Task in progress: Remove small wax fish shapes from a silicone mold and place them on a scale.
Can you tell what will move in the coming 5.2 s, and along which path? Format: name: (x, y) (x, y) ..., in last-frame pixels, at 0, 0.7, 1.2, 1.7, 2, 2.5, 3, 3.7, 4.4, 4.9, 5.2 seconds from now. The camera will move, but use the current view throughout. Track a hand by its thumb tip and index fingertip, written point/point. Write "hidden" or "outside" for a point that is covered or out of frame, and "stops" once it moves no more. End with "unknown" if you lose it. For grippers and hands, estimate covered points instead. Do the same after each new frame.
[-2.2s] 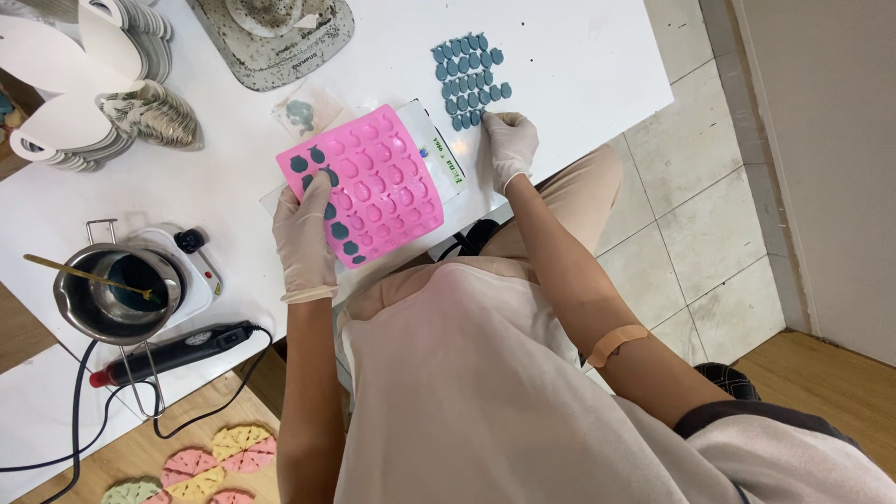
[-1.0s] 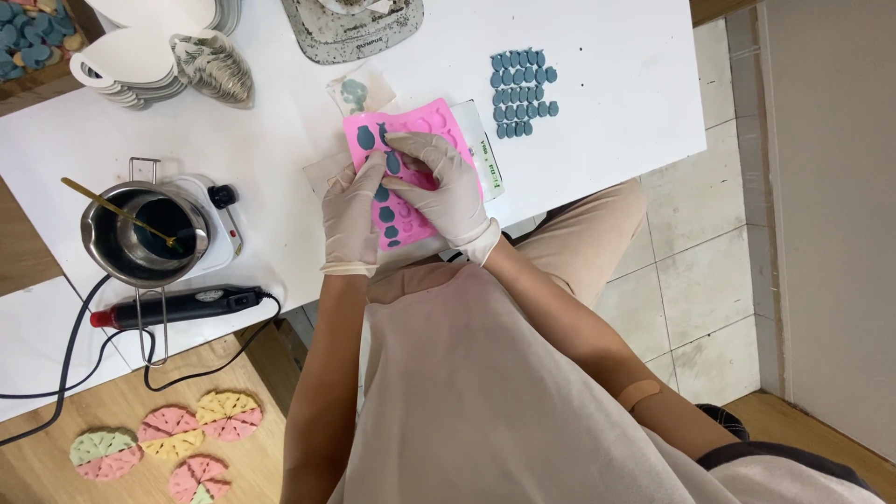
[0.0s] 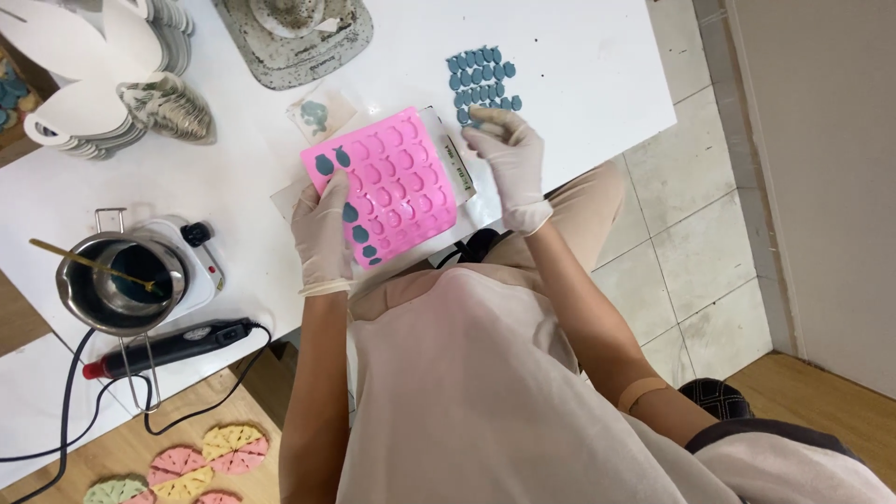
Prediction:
small blue wax fish: (473, 122) (504, 126) (506, 135) (504, 129) (502, 126) (502, 119) (504, 117) (507, 116) (510, 122) stops
right hand: (466, 136)/(473, 112) (510, 127)/(512, 120) (504, 142)/(510, 122) (499, 139)/(514, 120) (495, 137)/(509, 123) (502, 127)/(511, 125) (507, 122)/(511, 125) (505, 120)/(517, 117) (515, 118)/(527, 116) (512, 121)/(521, 118) (501, 131)/(514, 122)

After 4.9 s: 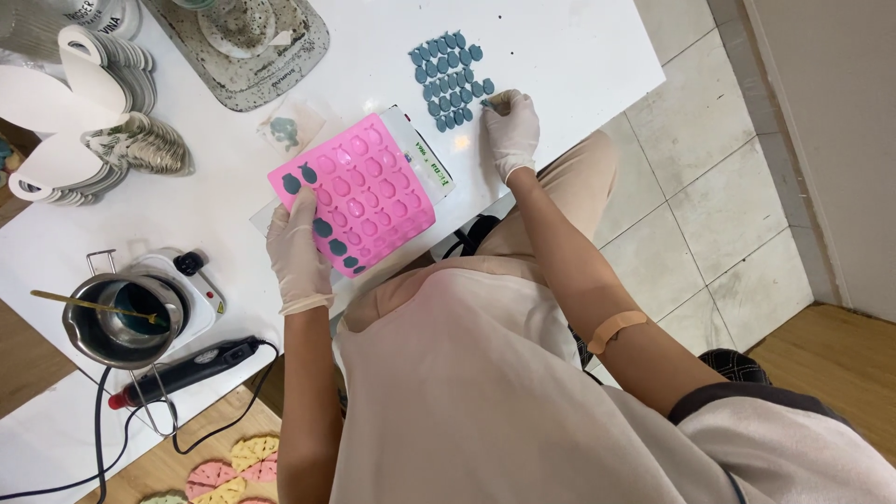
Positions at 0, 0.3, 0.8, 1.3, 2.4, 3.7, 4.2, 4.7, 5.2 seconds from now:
small blue wax fish: (308, 174) (309, 173) (310, 173) (309, 175) (311, 176) (315, 182) (315, 178) (412, 137) (500, 109)
small blue wax fish: (291, 183) (291, 183) (291, 183) (290, 185) (293, 184) hidden hidden (307, 197) (305, 198)
small blue wax fish: (322, 227) (322, 228) (322, 228) (322, 228) (324, 227) (333, 210) (333, 211) (334, 220) (330, 222)
small blue wax fish: (337, 246) (338, 246) (338, 247) (338, 248) (339, 247) (346, 230) (346, 231) (342, 238) (340, 239)
small blue wax fish: (350, 262) (351, 262) (351, 262) (351, 264) (352, 262) (357, 246) (359, 245) (356, 254) (355, 256)
left hand: (305, 193)/(308, 189) (305, 192)/(308, 187) (305, 193)/(306, 188) (305, 195)/(308, 189) (308, 194)/(310, 187) (307, 183)/(314, 178) (307, 185)/(317, 173) (319, 181)/(318, 182) (328, 186)/(316, 191)
right hand: (487, 108)/(495, 103) (476, 121)/(488, 109) (486, 116)/(498, 96) (484, 119)/(485, 100) (477, 122)/(490, 97) (322, 206)/(312, 164) (326, 198)/(323, 164) (418, 147)/(411, 132) (505, 111)/(502, 111)

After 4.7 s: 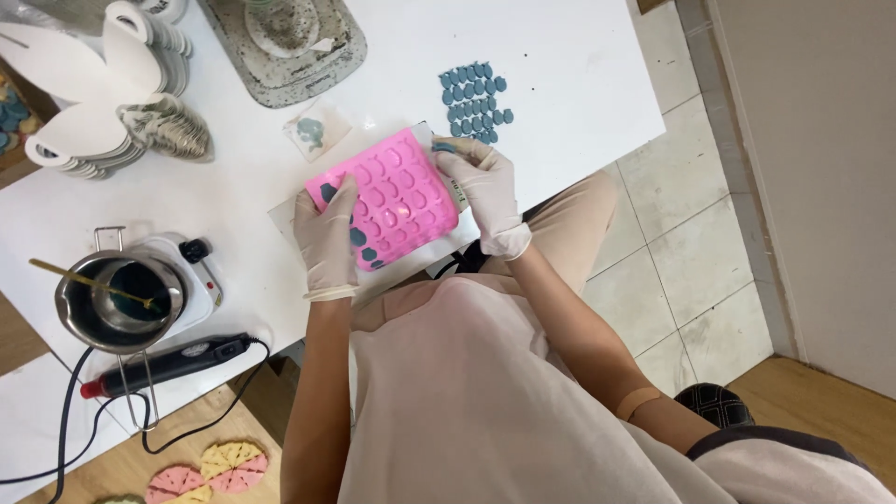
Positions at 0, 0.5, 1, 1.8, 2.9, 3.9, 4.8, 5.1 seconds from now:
pink silicone mold: (386, 197) (385, 199) (385, 202) (388, 204) (394, 190) (385, 193) (375, 183) (376, 188)
small blue wax fish: (444, 147) (510, 133) (513, 133) (500, 134) (504, 126) stops
small blue wax fish: (328, 192) (324, 194) (325, 196) hidden (340, 168) (452, 133) (470, 153) (470, 151)
small blue wax fish: hidden hidden hidden hidden (354, 195) (335, 193) (322, 186) (323, 186)
small blue wax fish: (351, 218) (347, 219) (349, 223) (349, 223) (365, 215) (348, 215) (337, 207) (340, 208)
small blue wax fish: (357, 237) (355, 238) (356, 241) (361, 243) (375, 236) (362, 235) (353, 227) (356, 227)
left hand: (343, 178)/(340, 179) (350, 184)/(337, 187) (351, 186)/(337, 188) (339, 183)/(340, 185) (319, 163)/(324, 159) (301, 169)/(301, 171) (322, 192)/(303, 164) (324, 193)/(306, 170)
right hand: (443, 157)/(437, 142) (518, 135)/(513, 134) (531, 130)/(529, 131) (512, 134)/(503, 129) (345, 186)/(337, 151) (458, 125)/(446, 115) (475, 153)/(476, 149) (479, 149)/(478, 148)

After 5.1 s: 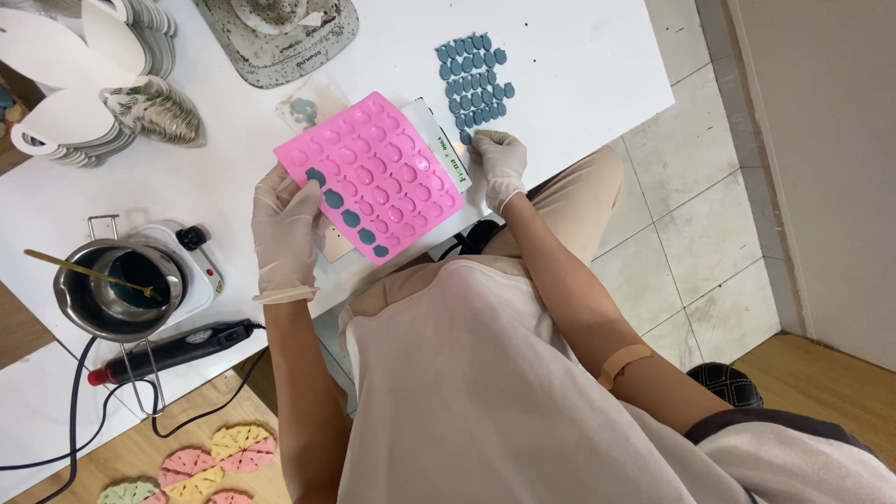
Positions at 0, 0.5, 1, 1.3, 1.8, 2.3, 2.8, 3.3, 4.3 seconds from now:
small blue wax fish: (315, 176) (324, 173) (325, 166) (330, 163) (474, 136) stops
small blue wax fish: (333, 199) (339, 192) (340, 194) (340, 194) (329, 196) (328, 198) (330, 197) (337, 194) (456, 123)
left hand: (316, 184)/(297, 160) (310, 186)/(313, 181) (313, 187)/(315, 178) (317, 182)/(322, 177) (303, 190)/(304, 185) (301, 190)/(303, 185) (304, 190)/(305, 185) (329, 202)/(320, 189) (313, 193)/(315, 189)
right hand: (476, 136)/(474, 134) (351, 179)/(344, 149) (322, 188)/(320, 155) (329, 185)/(325, 151) (476, 139)/(473, 130) (484, 139)/(484, 140) (486, 135)/(483, 131) (494, 130)/(491, 118) (461, 130)/(458, 117)

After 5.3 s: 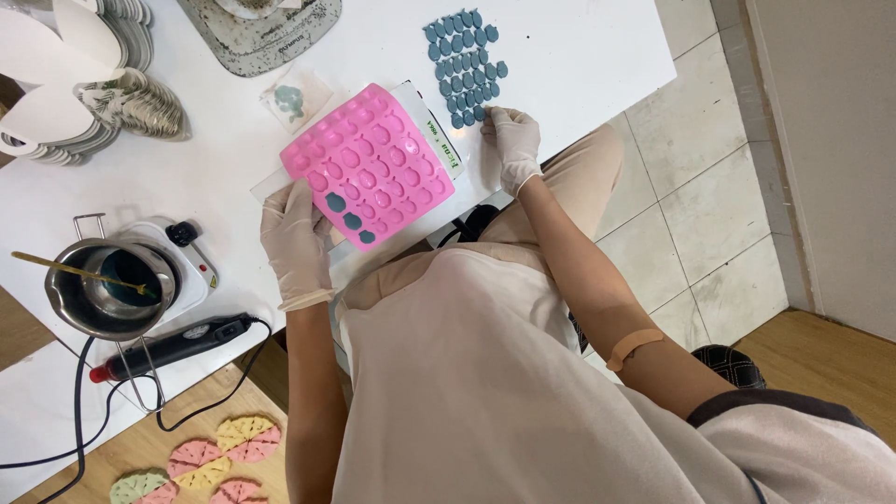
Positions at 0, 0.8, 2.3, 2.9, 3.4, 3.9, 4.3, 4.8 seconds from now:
pink silicone mold: (368, 167) (379, 167) stops
small blue wax fish: (335, 202) (349, 188) (499, 117) stops
small blue wax fish: (351, 220) (362, 212) (362, 214) (359, 212) (364, 210) (364, 208) (374, 191) (524, 113)
left hand: (303, 185)/(305, 183) (334, 196)/(334, 187) (329, 196)/(332, 191) (332, 192)/(329, 189) (348, 203)/(344, 201) (344, 200)/(344, 197) (342, 198)/(343, 195) (353, 216)/(348, 207)
right hand: (493, 107)/(486, 112) (370, 202)/(361, 168) (501, 116)/(503, 113) (505, 112)/(503, 106) (502, 98)/(499, 85) (361, 228)/(355, 190) (384, 193)/(375, 178) (525, 111)/(524, 108)

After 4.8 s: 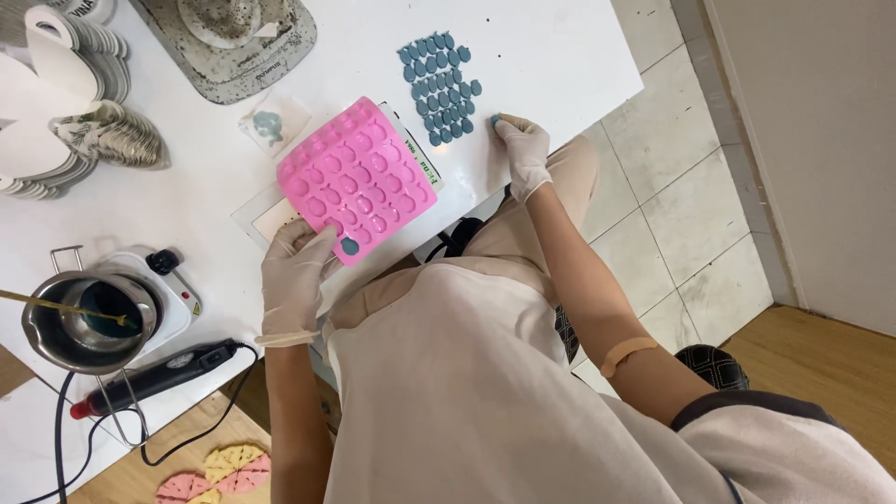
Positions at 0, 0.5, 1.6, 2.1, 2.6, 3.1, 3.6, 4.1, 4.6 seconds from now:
pink silicone mold: (357, 179) (357, 177) (351, 168) (353, 173) (351, 176) (351, 178) (346, 182) (329, 193) (349, 182)
small blue wax fish: (496, 122) (475, 119) (474, 119) (474, 119) (474, 119) (474, 119) (474, 119) hidden hidden
small blue wax fish: (350, 246) (350, 242) (356, 231) (362, 219) (500, 118) (486, 113) (485, 117) hidden hidden
left hand: (329, 230)/(324, 221) (332, 234)/(325, 225) (341, 231)/(337, 228) (338, 238)/(334, 234) (337, 240)/(331, 237) (338, 240)/(333, 241) (343, 250)/(335, 247) (318, 265)/(314, 262) (300, 242)/(290, 236)
right hand: (497, 120)/(496, 117) (483, 118)/(482, 117) (356, 252)/(346, 217) (365, 234)/(355, 210) (502, 116)/(499, 111) (489, 111)/(487, 109) (514, 93)/(504, 91) (416, 85)/(407, 74) (395, 113)/(392, 83)

